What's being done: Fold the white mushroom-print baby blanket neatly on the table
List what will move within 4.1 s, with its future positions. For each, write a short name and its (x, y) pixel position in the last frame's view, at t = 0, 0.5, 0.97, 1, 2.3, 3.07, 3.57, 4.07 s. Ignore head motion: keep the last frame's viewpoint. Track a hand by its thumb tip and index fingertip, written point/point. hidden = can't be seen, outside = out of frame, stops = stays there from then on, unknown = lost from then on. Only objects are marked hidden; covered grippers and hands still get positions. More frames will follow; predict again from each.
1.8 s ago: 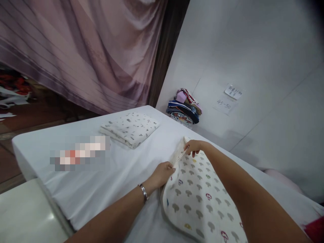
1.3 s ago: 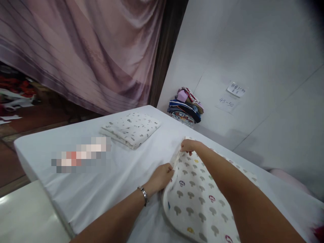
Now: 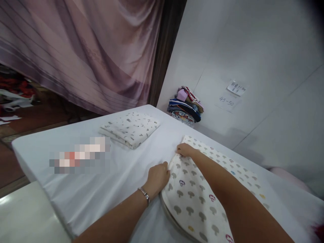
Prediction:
white mushroom-print baby blanket: (207, 189) (220, 190) (225, 199) (225, 199) (220, 180) (215, 175) (215, 173) (211, 170)
right hand: (177, 152)/(179, 154) (180, 155)/(182, 148) (181, 201)/(178, 186) (182, 203)/(178, 188) (181, 150)/(185, 145) (184, 136)/(184, 135) unknown

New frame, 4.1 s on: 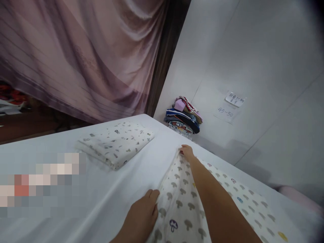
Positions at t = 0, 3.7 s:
white mushroom-print baby blanket: (215, 202) (213, 210)

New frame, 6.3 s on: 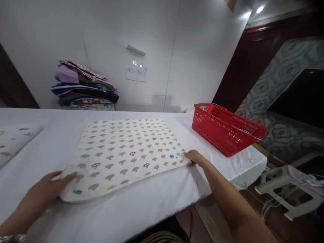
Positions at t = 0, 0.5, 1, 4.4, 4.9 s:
white mushroom-print baby blanket: (127, 148) (140, 150) (142, 152) (137, 145) (135, 143)
right hand: (183, 153)/(185, 157) (190, 156)/(193, 160) unknown

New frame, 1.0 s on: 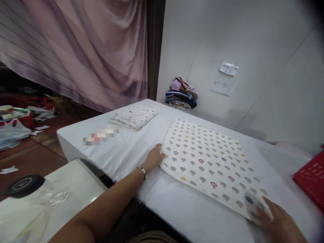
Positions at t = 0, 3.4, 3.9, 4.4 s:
white mushroom-print baby blanket: (209, 159) (200, 149) (200, 146) (200, 145)
left hand: (163, 154)/(161, 145) (175, 116)/(174, 115) (173, 124)/(171, 125) (173, 125)/(171, 126)

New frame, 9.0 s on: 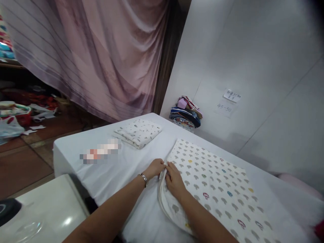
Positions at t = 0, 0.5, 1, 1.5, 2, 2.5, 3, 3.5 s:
white mushroom-print baby blanket: (212, 184) (209, 182) (206, 183) (204, 183) (205, 184) (204, 183) (204, 184) (203, 179)
left hand: (164, 167)/(164, 168) (166, 167)/(165, 169) (166, 169)/(166, 168) (166, 164)/(166, 168) (166, 165)/(166, 169) (167, 161)/(166, 169) (166, 165)/(166, 168) (167, 166)/(166, 167)
right hand: (168, 175)/(164, 165) (171, 172)/(168, 159) (174, 154)/(168, 152) (176, 155)/(173, 156) (176, 155)/(173, 157) (173, 155)/(170, 158) (174, 156)/(172, 158) (173, 156)/(170, 156)

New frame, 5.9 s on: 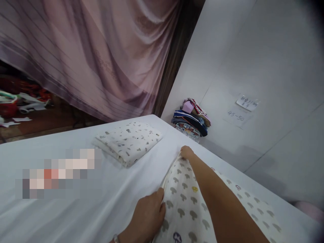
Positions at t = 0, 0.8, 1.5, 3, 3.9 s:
white mushroom-print baby blanket: (213, 206) (218, 207) outside outside outside
left hand: (162, 204)/(163, 202) (162, 200)/(162, 196) (165, 194)/(162, 187) outside (149, 241)/outside
right hand: (179, 151)/(180, 150) (175, 167)/(175, 159) outside outside outside

